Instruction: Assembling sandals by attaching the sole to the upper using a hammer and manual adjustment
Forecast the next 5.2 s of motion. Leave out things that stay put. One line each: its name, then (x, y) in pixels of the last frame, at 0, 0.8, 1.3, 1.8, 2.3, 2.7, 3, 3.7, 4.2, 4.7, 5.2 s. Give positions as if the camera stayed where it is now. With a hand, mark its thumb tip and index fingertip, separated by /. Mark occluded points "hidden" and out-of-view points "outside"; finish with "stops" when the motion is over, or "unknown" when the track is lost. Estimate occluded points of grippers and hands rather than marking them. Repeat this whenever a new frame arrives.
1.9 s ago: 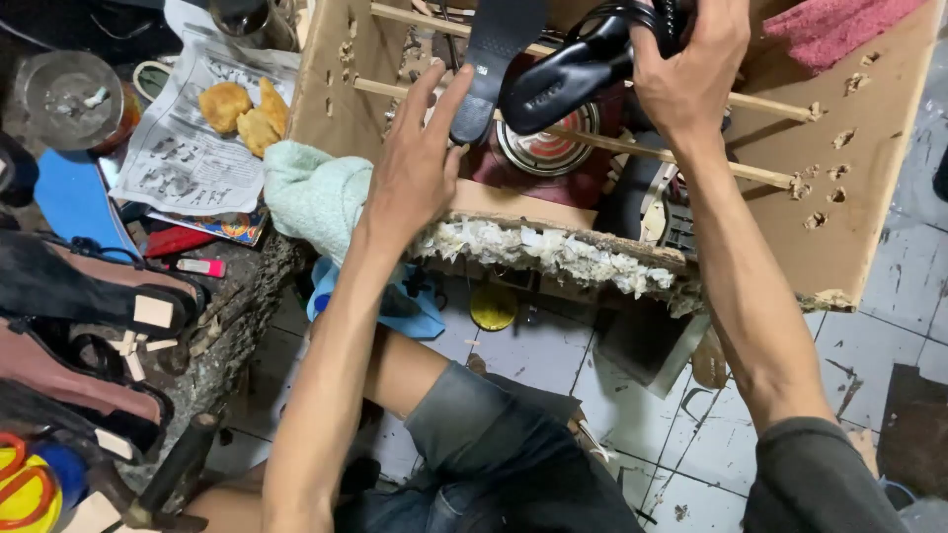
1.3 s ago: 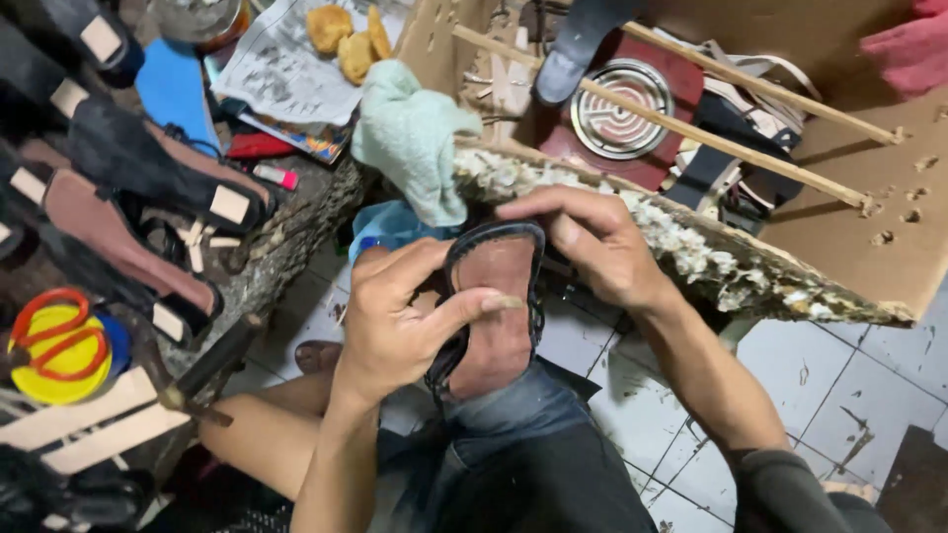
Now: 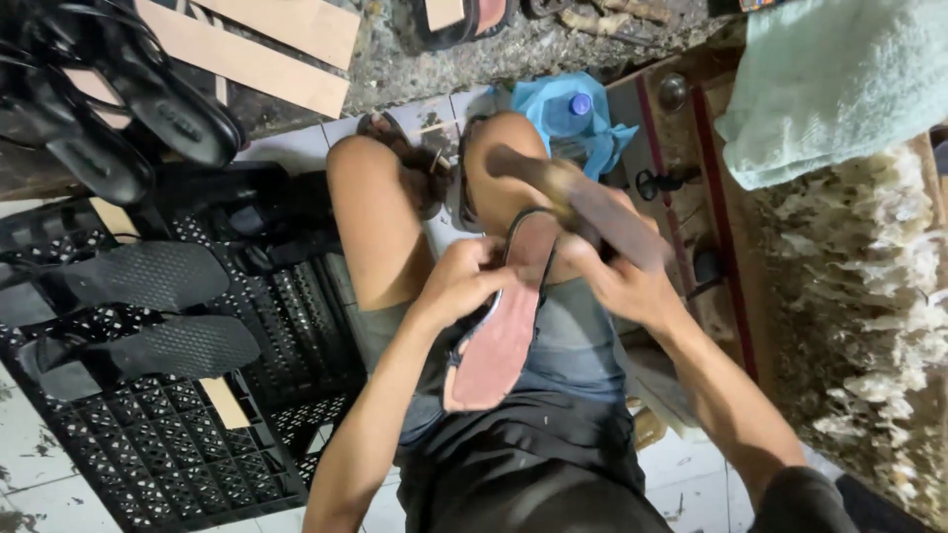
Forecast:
black strappy sandal upper with pink underside: (501, 314) (523, 325) (525, 320) (518, 322) (458, 277) (471, 279) (460, 269) (462, 265) (459, 257) (468, 258) (470, 265)
cobbler's hammer with black handle: (581, 207) (656, 247) (644, 271) (615, 295) (691, 285) (640, 287) (646, 299) (677, 302) (638, 317) (599, 335) (567, 323)
left hand: (534, 272)/(526, 262) (530, 285)/(520, 280) (531, 282)/(519, 275) (512, 287)/(504, 278) (426, 294)/(389, 262) (439, 301)/(412, 286) (430, 293)/(405, 280) (431, 289)/(401, 276) (427, 286)/(404, 276) (437, 289)/(417, 279) (442, 287)/(416, 273)
right hand: (557, 235)/(566, 186) (628, 259)/(630, 311) (628, 284)/(621, 337) (605, 322)/(610, 335) (669, 291)/(644, 306) (624, 300)/(618, 346) (624, 308)/(616, 352) (645, 306)/(623, 333) (613, 320)/(598, 358) (578, 342)/(588, 344) (557, 329)/(568, 322)

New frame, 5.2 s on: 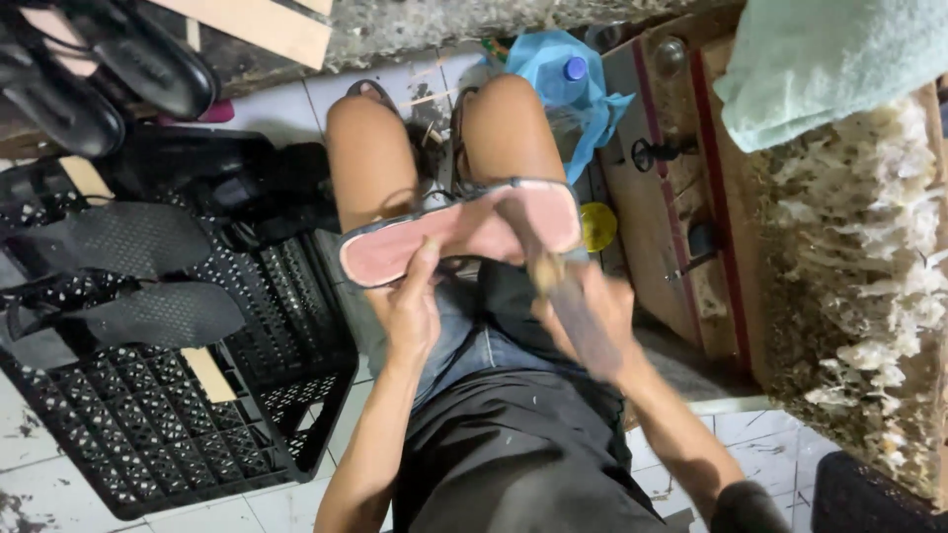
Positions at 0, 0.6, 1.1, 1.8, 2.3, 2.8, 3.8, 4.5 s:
cobbler's hammer with black handle: (558, 284) (351, 24) (434, 75) stops
small beige filler strip: hidden hidden hidden (464, 252) (461, 284) (478, 295) (496, 291) (463, 255)
small beige filler strip: hidden hidden hidden (448, 225) (449, 271) (469, 294) (389, 272) (418, 298)
left hand: (431, 251)/(404, 236) (411, 246)/(378, 224) (400, 227)/(353, 204) (454, 233)/(440, 211) (462, 279)/(447, 261) (466, 299)/(466, 291) (370, 282)/(378, 276) (406, 293)/(409, 282)
right hand: (548, 294)/(560, 286) (365, 53)/(371, 12) outside (458, 263)/(453, 242) (482, 291)/(466, 277) (481, 289)/(475, 294) (516, 280)/(503, 300) (471, 259)/(472, 252)

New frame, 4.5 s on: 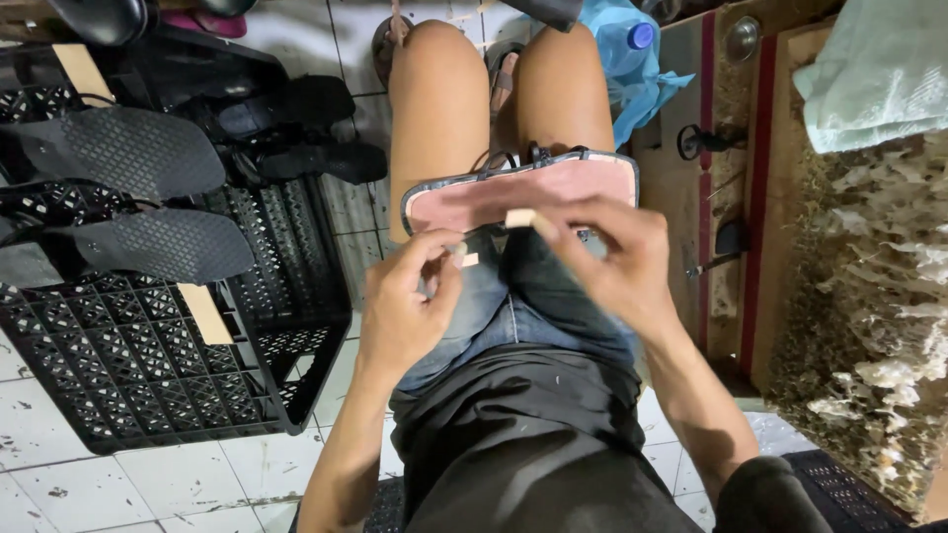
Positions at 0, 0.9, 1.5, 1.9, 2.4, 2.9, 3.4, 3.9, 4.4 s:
black strappy sandal upper with pink underside: (520, 191) (517, 186) (516, 186) (518, 183) (524, 184) (521, 183) (522, 181) (522, 174) (525, 168)
small beige filler strip: (523, 218) (491, 186) (495, 185) (490, 185) (490, 185) (490, 185) (490, 185) (490, 185) (489, 177)
small beige filler strip: (467, 259) (465, 246) (482, 242) (497, 238) (498, 220) (490, 218) (487, 212) (491, 203) (495, 201)
left hand: (454, 252)/(460, 240) (466, 244)/(480, 189) (464, 242)/(482, 184) (482, 234)/(480, 194) (468, 211)/(461, 192) (475, 232)/(474, 196) (474, 221)/(476, 192) (473, 209)/(484, 192) (475, 202)/(481, 185)
right hand: (535, 223)/(539, 216) (504, 184)/(489, 177) (511, 188)/(522, 172) (515, 235)/(504, 215) (499, 217)/(500, 211) (506, 220)/(512, 202) (505, 212)/(523, 201) (509, 197)/(503, 177) (499, 192)/(490, 173)

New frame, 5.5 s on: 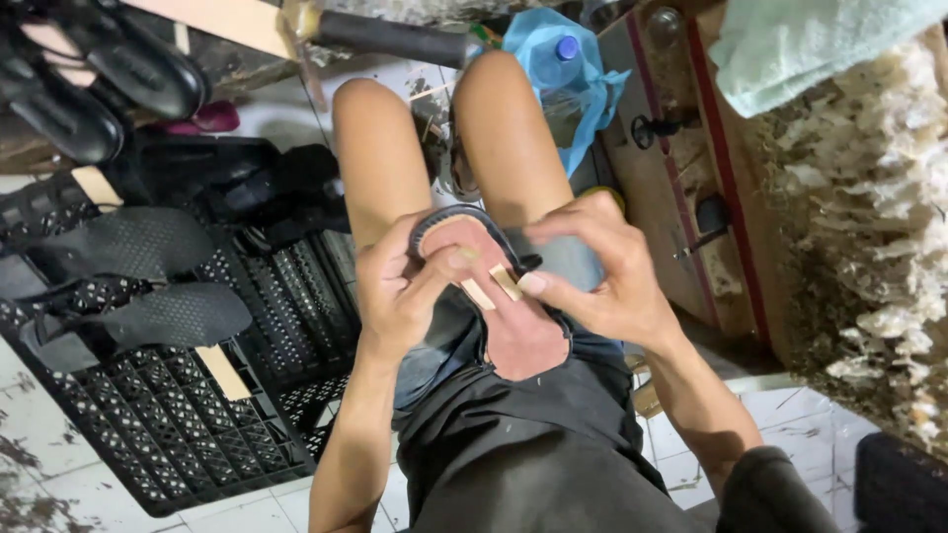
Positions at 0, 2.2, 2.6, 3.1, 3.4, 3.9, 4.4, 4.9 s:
black strappy sandal upper with pink underside: (493, 293) (917, 226) (728, 279) (509, 305) (493, 322) (499, 334) (503, 334) (502, 344)
black rubber sole with block heel: hidden outside (751, 292) (561, 364) (536, 359) (547, 367) (551, 365) (559, 371)
small beige filler strip: (477, 293) (907, 200) hidden hidden hidden hidden hidden hidden
small beige filler strip: (507, 283) outside hidden hidden hidden hidden hidden hidden
left hand: (461, 243)/(456, 226) outside (784, 158)/(791, 143) (491, 227)/(496, 198) (453, 249)/(491, 207) (476, 277)/(518, 238) (479, 277)/(520, 240) (555, 346)/(509, 252)
right hand: (517, 285)/(526, 245) outside (763, 262)/(756, 225) (567, 332)/(569, 267) (547, 335)/(548, 267) (552, 344)/(556, 263) (559, 348)/(563, 267) (557, 352)/(563, 272)

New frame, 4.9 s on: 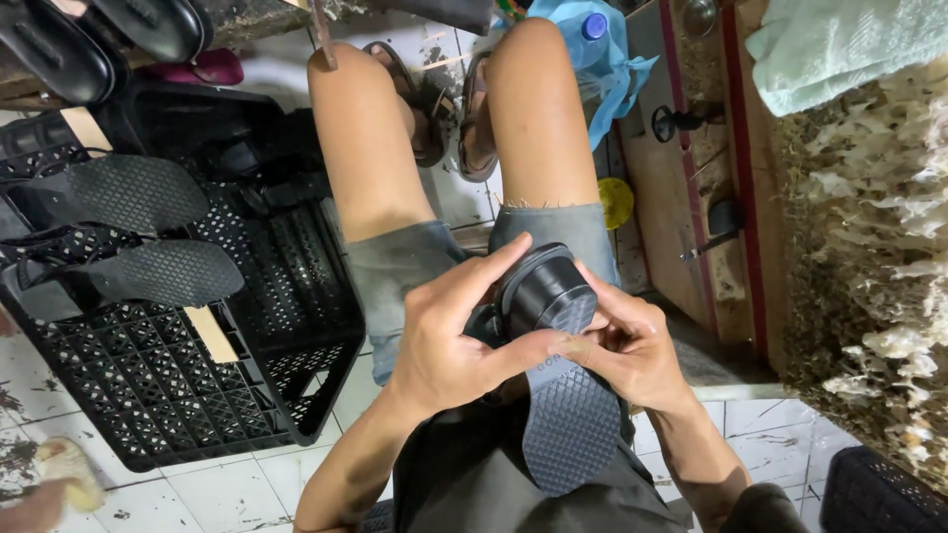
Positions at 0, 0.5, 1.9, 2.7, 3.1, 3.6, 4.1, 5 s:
black strappy sandal upper with pink underside: (504, 333) (510, 356) (520, 264) (526, 264) (525, 269) (530, 271) (528, 275) (523, 294)
black rubber sole with block heel: (560, 366) (551, 375) (533, 300) (533, 294) (540, 288) (545, 288) (536, 301) (522, 318)
left hand: (560, 340)/(521, 238) (512, 357)/(504, 272) (505, 328)/(494, 290) (513, 320)/(499, 315) (518, 319)/(494, 324) (520, 317)/(481, 289) (527, 305)/(513, 290) (502, 319)/(490, 289)
right hand: (558, 345)/(573, 263) (557, 351)/(559, 288) (534, 311)/(536, 294) (520, 284)/(532, 275) (552, 259)/(561, 253) (562, 263)/(568, 239) (560, 278)/(569, 259) (573, 288)/(588, 270)

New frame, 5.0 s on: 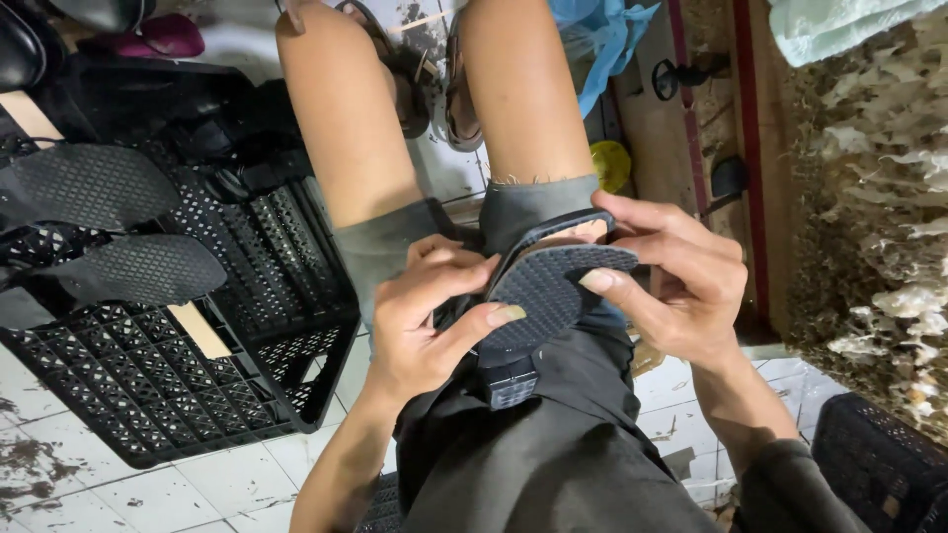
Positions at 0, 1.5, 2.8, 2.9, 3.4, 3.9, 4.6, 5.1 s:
black strappy sandal upper with pink underside: (533, 281) (512, 298) (454, 197) (450, 204) (456, 209) (463, 207) (474, 213) (485, 210)
black rubber sole with block heel: (533, 308) (511, 330) (446, 225) (440, 230) (451, 236) (462, 235) (478, 239) (493, 233)
left hand: (512, 310)/(497, 277) (488, 287)/(506, 256) (394, 246)/(354, 196) (406, 245)/(384, 194) (423, 232)/(431, 225) (454, 235)/(446, 231) (474, 228)/(460, 239) (471, 233)/(482, 216)
right hand: (588, 272)/(603, 250) (524, 260)/(530, 244) (457, 230)/(459, 206) (448, 233)/(452, 219) (447, 231)/(456, 227) (472, 221)/(480, 231) (490, 223)/(492, 225) (515, 220)/(518, 230)

